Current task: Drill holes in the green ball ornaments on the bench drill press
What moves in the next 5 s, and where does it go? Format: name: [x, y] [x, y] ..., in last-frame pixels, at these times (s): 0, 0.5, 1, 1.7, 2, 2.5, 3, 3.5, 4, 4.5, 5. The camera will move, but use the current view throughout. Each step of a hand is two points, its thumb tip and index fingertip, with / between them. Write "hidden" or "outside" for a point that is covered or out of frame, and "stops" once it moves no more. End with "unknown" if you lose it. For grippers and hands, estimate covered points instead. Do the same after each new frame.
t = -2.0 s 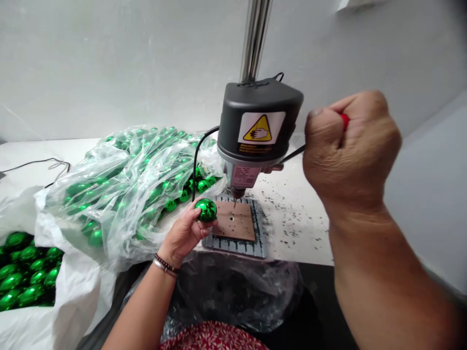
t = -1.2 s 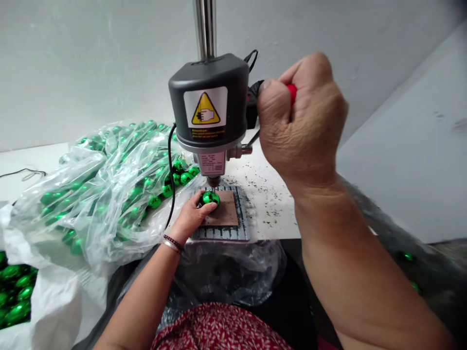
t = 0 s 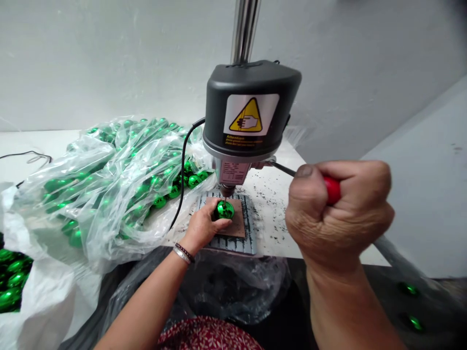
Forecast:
drill press lever with red knob: [331, 190] [314, 212] [309, 218] [346, 126] [344, 126] [345, 126] [343, 125] [342, 126] [342, 125] stops
shiny green ball ornament: [224, 211] [226, 211] [226, 212] [227, 248] [222, 296] stops
shiny green ball ornament: hidden hidden hidden hidden hidden hidden [166, 193] [161, 193] [202, 219] [211, 213] [216, 209]
left hand: [229, 221]/[225, 201] [229, 222]/[225, 203] [229, 222]/[225, 205] [197, 235]/[197, 214] [154, 208]/[159, 199] [163, 193]/[162, 188] [172, 192]/[170, 195] [154, 185]/[166, 184] [207, 227]/[198, 208] [216, 221]/[207, 203] [219, 218]/[218, 202]
right hand: [304, 171]/[305, 180] [290, 196]/[293, 200] [287, 197]/[288, 203] [318, 111]/[312, 119] [317, 113]/[312, 118] [316, 112]/[313, 119] [313, 111]/[310, 120] [310, 112]/[308, 120] [319, 107]/[313, 122] [321, 104]/[326, 124] [328, 104]/[329, 124]

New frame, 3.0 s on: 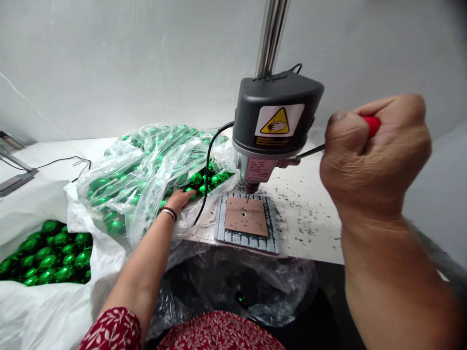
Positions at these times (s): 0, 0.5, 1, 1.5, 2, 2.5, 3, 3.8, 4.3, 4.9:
drill press lever with red knob: [371, 125] [369, 126] [368, 125] [369, 125] [371, 125] [371, 124] [374, 145] [346, 203] [344, 206] [373, 111]
shiny green ball ornament: [189, 193] [188, 190] [225, 216] [234, 211] [238, 208] [245, 209] [246, 210] [246, 211] [246, 211] [232, 269]
left hand: [195, 191]/[192, 194] [183, 183]/[191, 183] [232, 223]/[221, 206] [238, 219]/[229, 202] [242, 216]/[240, 202] [248, 219]/[244, 199] [250, 221]/[247, 201] [251, 222]/[249, 207] [251, 222]/[249, 208] [201, 200]/[205, 194]
right hand: [340, 114]/[337, 122] [336, 115]/[334, 122] [345, 111]/[340, 123] [346, 108]/[352, 125] [353, 109]/[355, 124] [353, 110]/[353, 124] [347, 132]/[347, 142] [319, 187]/[326, 192] [322, 185]/[324, 191] [348, 105]/[344, 130]

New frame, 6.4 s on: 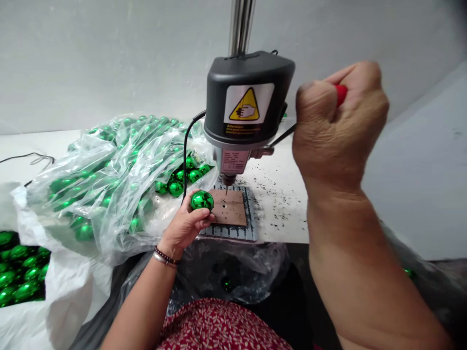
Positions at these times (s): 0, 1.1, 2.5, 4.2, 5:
drill press lever with red knob: [340, 94] [340, 97] [301, 203] [341, 102] [340, 101]
shiny green ball ornament: [201, 202] [226, 202] [227, 202] hidden hidden
left hand: [209, 207]/[201, 192] [232, 211]/[227, 193] [232, 213]/[226, 194] [188, 201]/[189, 190] unknown
right hand: [310, 83]/[317, 101] [308, 87]/[327, 98] [285, 190]/[286, 193] [317, 89]/[308, 107] [310, 89]/[325, 103]

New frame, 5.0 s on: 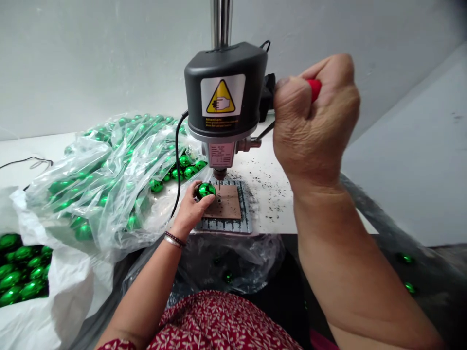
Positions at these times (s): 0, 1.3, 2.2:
drill press lever with red knob: [314, 89] [315, 81] [294, 179]
right hand: [286, 79]/[300, 92] [290, 71]/[301, 87] [278, 167]/[277, 172]

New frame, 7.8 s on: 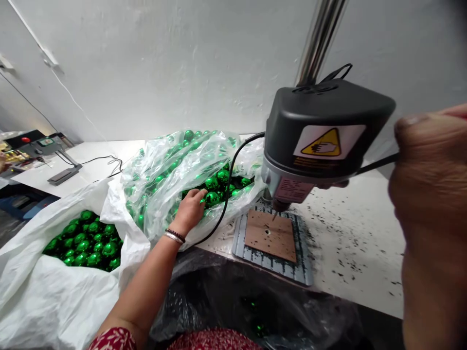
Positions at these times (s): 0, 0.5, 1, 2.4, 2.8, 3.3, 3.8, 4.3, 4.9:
drill press lever with red knob: hidden outside outside outside outside [452, 238] [415, 254] outside outside
shiny green ball ornament: [202, 199] [203, 194] [240, 226] [269, 225] [270, 226] [270, 227] [270, 227] [270, 226] [232, 308]
left hand: [200, 201]/[207, 189] [207, 202]/[205, 187] [249, 233]/[241, 213] [278, 240]/[271, 213] [278, 240]/[273, 216] [277, 241]/[272, 217] [278, 242]/[272, 217] [278, 242]/[273, 219] [210, 201]/[214, 196]

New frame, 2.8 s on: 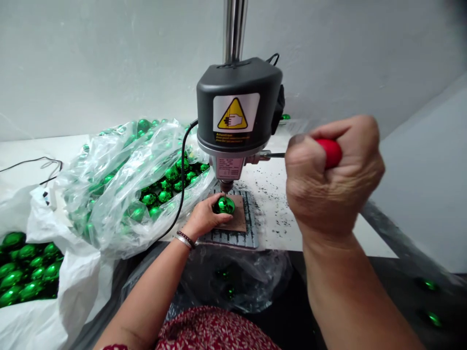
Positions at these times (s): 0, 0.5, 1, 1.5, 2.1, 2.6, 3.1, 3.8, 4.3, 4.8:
drill press lever with red knob: [329, 153] [316, 188] [302, 205] [324, 161] [333, 118] [334, 119] [332, 122] [330, 121] [331, 127] [328, 160]
shiny green ball ornament: [225, 206] [226, 207] [225, 207] [225, 206] [195, 290] [195, 290] hidden hidden hidden hidden
shiny green ball ornament: hidden hidden hidden hidden hidden [165, 190] [195, 205] [217, 203] [225, 206] [225, 207]
left hand: [231, 217]/[227, 197] [231, 218]/[226, 197] [231, 218]/[226, 198] [230, 218]/[227, 199] [166, 194]/[170, 187] [171, 194]/[167, 188] [191, 203]/[198, 198] [222, 205]/[216, 194] [232, 215]/[225, 197] [230, 216]/[225, 199]
right hand: [302, 139]/[304, 151] [292, 170]/[295, 180] [280, 191]/[284, 192] [294, 153]/[294, 157] [298, 110]/[298, 120] [300, 106]/[299, 115] [301, 108]/[303, 120] [306, 105]/[310, 118] [304, 112]/[305, 123] [300, 149]/[299, 154]

